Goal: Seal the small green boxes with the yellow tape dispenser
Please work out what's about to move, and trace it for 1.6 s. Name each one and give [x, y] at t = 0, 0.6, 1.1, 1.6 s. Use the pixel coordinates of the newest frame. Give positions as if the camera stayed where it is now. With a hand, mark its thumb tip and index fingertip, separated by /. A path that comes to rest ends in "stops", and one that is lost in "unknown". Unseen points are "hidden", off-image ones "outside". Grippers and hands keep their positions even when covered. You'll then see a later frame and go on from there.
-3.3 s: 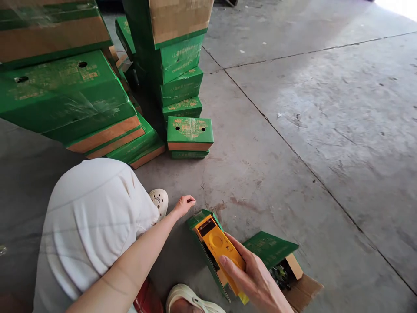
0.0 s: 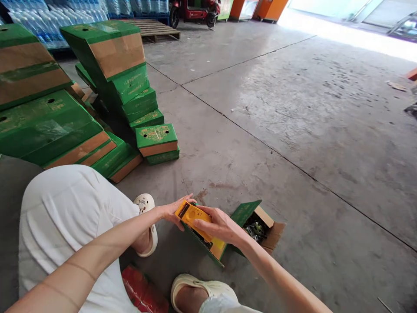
yellow tape dispenser: hidden [201, 218] [205, 230] [206, 227]
left hand: [181, 234]/[196, 201] [188, 223]/[196, 203] [188, 223]/[192, 213] [183, 237]/[197, 209]

